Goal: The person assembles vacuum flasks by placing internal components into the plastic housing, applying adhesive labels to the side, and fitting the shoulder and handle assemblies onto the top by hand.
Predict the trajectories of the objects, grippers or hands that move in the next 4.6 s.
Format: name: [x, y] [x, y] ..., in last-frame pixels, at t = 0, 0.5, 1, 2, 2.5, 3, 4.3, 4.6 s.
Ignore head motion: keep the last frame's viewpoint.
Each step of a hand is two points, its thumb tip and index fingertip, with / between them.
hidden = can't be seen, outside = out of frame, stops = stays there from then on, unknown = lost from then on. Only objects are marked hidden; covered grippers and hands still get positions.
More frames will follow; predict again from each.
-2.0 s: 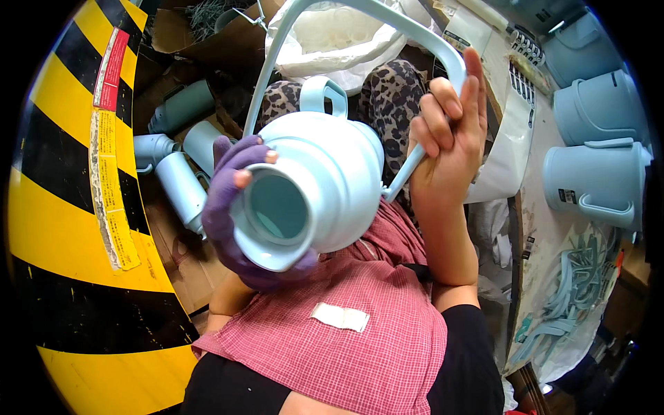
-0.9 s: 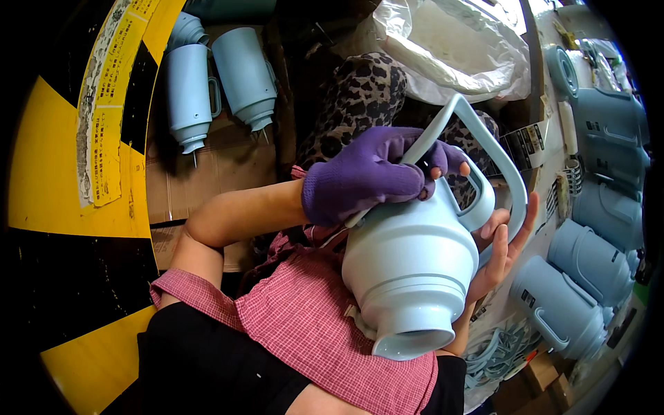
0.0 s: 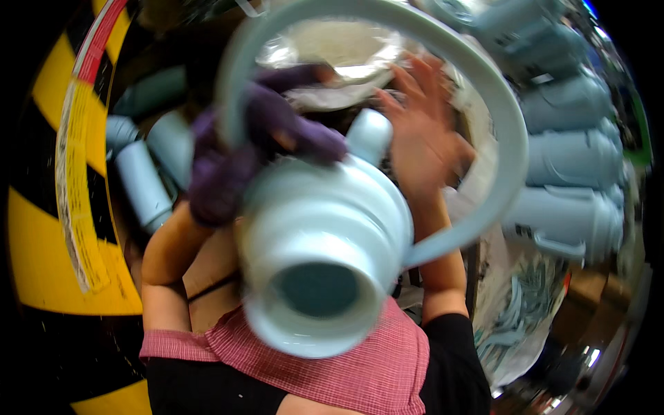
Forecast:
light blue flask housing: [324, 244] [566, 162] [534, 310] [552, 244] stops
light blue U-shaped carry handle: [415, 23] [580, 178] [504, 331] [551, 251] stops
grey knit work glove: hidden hidden hidden hidden hidden hidden [462, 120] [481, 4]
white scrap backing paper: hidden [437, 209] [437, 209] [437, 209] [437, 209] [402, 201] [416, 249] [385, 199]
white backing strip with narrow labels: [484, 181] [484, 181] [484, 181] [461, 211] [460, 215] [485, 177] stops
left hand: [238, 143]/[285, 125] [269, 132]/[268, 109] [433, 189]/[452, 184] [481, 223]/[497, 206] [484, 218]/[496, 202] [480, 148]/[490, 122] [454, 90]/[449, 92] outside
right hand: [440, 128]/[419, 68] [560, 225]/[564, 217] [518, 341]/[524, 338] [449, 227]/[450, 240] [408, 263]/[414, 263] [385, 201]/[386, 203] [379, 234]/[381, 231] [379, 219]/[379, 216]

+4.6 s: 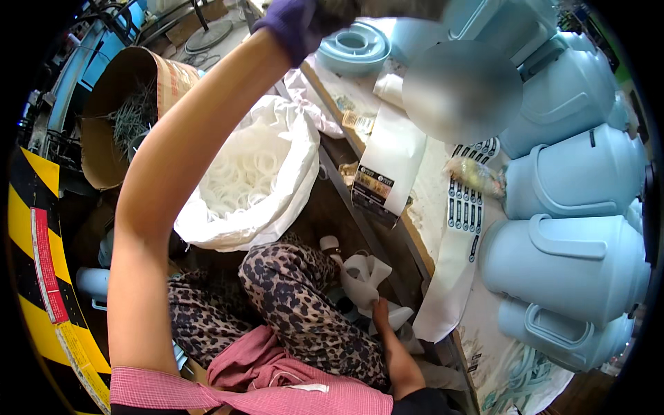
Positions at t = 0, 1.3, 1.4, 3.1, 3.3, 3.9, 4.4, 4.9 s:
light blue flask housing: [175, 315] [175, 315] [175, 315] [175, 315] [175, 315] [164, 344] [186, 367] [140, 295]
white scrap backing paper: [368, 285] [379, 265] [377, 274] [460, 292] [418, 287] [415, 332] stops
thin light blue plastic sprue: hidden hidden hidden hidden [197, 324] [189, 388] outside [147, 363]
left hand: outside [347, 311]/[354, 287] [341, 303]/[347, 281] [156, 336]/[157, 331] [168, 357]/[168, 353] [171, 368]/[165, 370] [209, 402]/[176, 370] [154, 336]/[120, 309]
right hand: [372, 298]/[374, 292] [351, 285]/[346, 272] [342, 297]/[348, 281] [463, 306]/[468, 307] [433, 308]/[437, 300] [204, 378]/[161, 365] [205, 403]/[192, 395] [164, 350]/[145, 342]

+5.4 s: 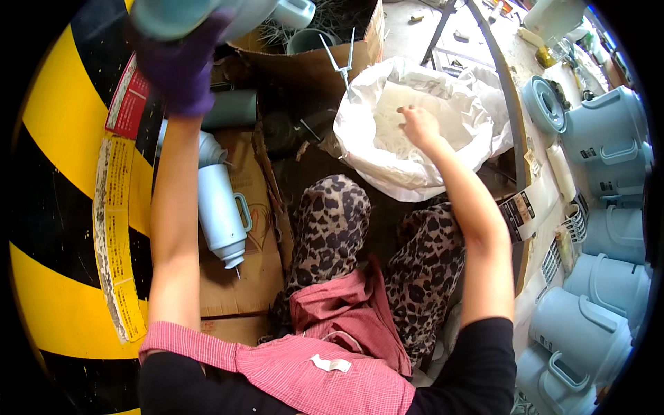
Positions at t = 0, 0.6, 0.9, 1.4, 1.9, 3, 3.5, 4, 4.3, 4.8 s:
light blue flask housing: [223, 12] [382, 297] [391, 284] [384, 281] [396, 273] [370, 242] [389, 265] [389, 265] [387, 268] [390, 259]
translucent white seal ring: hidden [456, 175] [449, 300] [389, 292] [396, 272] hidden hidden hidden hidden hidden
rectangular black barcode sticker: hidden hidden hidden hidden hidden hidden hidden [531, 230] [409, 349] [381, 322]
left hand: [225, 8]/outside [353, 364]/[335, 321] [379, 349]/[384, 297] [374, 336]/[361, 307] [396, 316]/[375, 280] [415, 128]/[410, 127] [344, 208]/[353, 178] [298, 268]/[305, 253] [370, 351]/[370, 323] [364, 326]/[380, 329]
right hand: [402, 121]/[401, 116] [470, 173]/[470, 160] [468, 289]/[465, 267] [401, 300]/[394, 285] [396, 310]/[407, 303] [526, 202]/[533, 198] [534, 208]/[545, 204] [527, 220]/[530, 219] [421, 342]/[431, 319] [401, 315]/[421, 310]

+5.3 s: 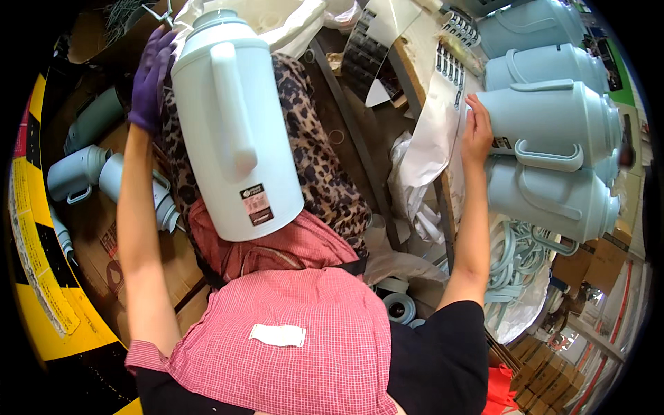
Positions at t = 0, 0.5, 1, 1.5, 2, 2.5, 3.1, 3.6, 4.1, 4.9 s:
light blue flask housing: [237, 130] [209, 140] [226, 149] [246, 140] [244, 144] [247, 141] [252, 151] [229, 147] [192, 153] [184, 137]
light blue round base cap: hidden hidden hidden hidden hidden hidden hidden hidden [393, 330] [348, 212]
narrow black brand sticker: hidden [448, 105] [446, 108] [410, 150] [232, 101] [234, 94] [228, 92] [170, 111] hidden hidden
left hand: [161, 47]/[172, 30] [145, 30]/[158, 30] [223, 25]/[224, 26] [178, 92]/[183, 85] [218, 115]/[217, 113] [216, 97]/[206, 102] [191, 87]/[193, 62] [184, 55]/[207, 33] [115, 158]/[119, 139] [132, 200]/[121, 188]
right hand: [472, 109]/[470, 99] [446, 126]/[444, 116] [447, 108]/[451, 100] [422, 152]/[431, 148] [244, 101]/[249, 91] [244, 90]/[253, 92] [341, 130]/[337, 121] [348, 335]/[353, 332] [382, 332]/[383, 316] [341, 256]/[345, 227]

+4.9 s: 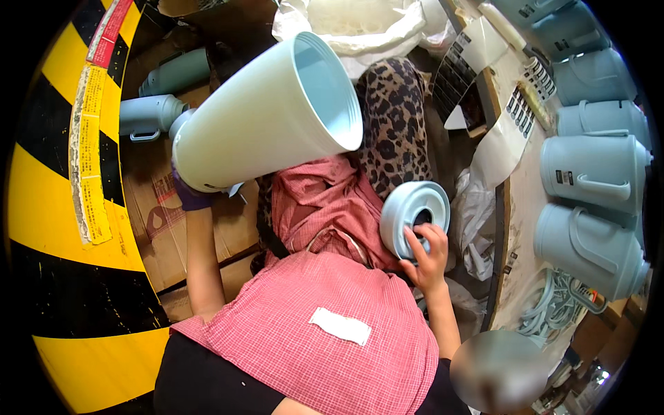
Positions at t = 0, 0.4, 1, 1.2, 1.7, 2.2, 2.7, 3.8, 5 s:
light blue flask housing: [265, 116] [355, 177] [342, 187] [365, 172] [257, 166] [299, 148] [435, 185] [354, 201] [341, 48]
light blue U-shaped carry handle: hidden hidden hidden hidden [408, 225] [467, 233] [312, 224] [338, 54] [507, 20]
light blue round base cap: [415, 218] [507, 198] [458, 188] [460, 201] [340, 192] [379, 173] hidden hidden hidden
left hand: [198, 161]/[189, 146] [227, 152]/[215, 129] [176, 198]/[107, 176] [178, 146]/[174, 110] [96, 145]/[101, 84] [180, 98]/[147, 25] [347, 248]/[334, 96] [279, 137]/[299, 96] [264, 41]/[281, 4]
right hand: [398, 259]/[409, 231] [472, 268]/[505, 232] [463, 182]/[430, 159] [477, 174]/[454, 129] [399, 218]/[404, 219] [449, 244]/[460, 237] [400, 200]/[413, 173] [438, 120]/[446, 81] [401, 63]/[382, 53]

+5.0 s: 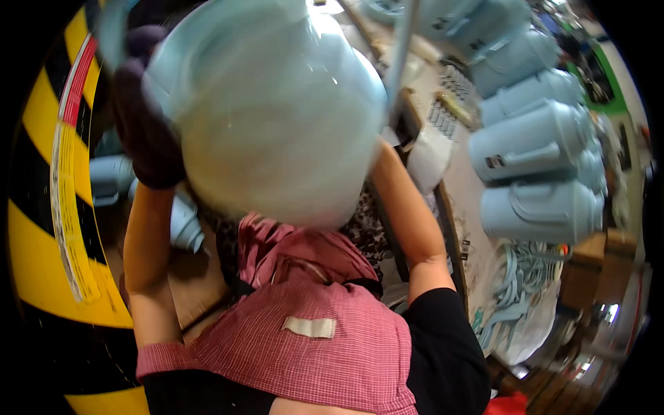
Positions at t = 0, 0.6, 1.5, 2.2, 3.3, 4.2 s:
light blue flask housing: [270, 114] [506, 195] [513, 161] stops
light blue flask housing: [182, 223] [182, 223] [157, 233] [166, 217] [189, 108] [244, 148]
light blue U-shaped carry handle: [403, 52] [489, 174] [517, 139] stops
thin light blue plastic sprue: hidden hidden [179, 260] [217, 307] hidden hidden
left hand: [215, 127]/[221, 91] [342, 203]/[357, 189] [164, 258]/[162, 269] [209, 268]/[185, 228] [189, 176]/[135, 116] [241, 147]/[233, 111]
right hand: [321, 113]/[305, 107] [502, 218]/[519, 228] [203, 258]/[167, 227] [220, 287]/[209, 265] [292, 76]/[293, 76] [269, 89]/[259, 87]

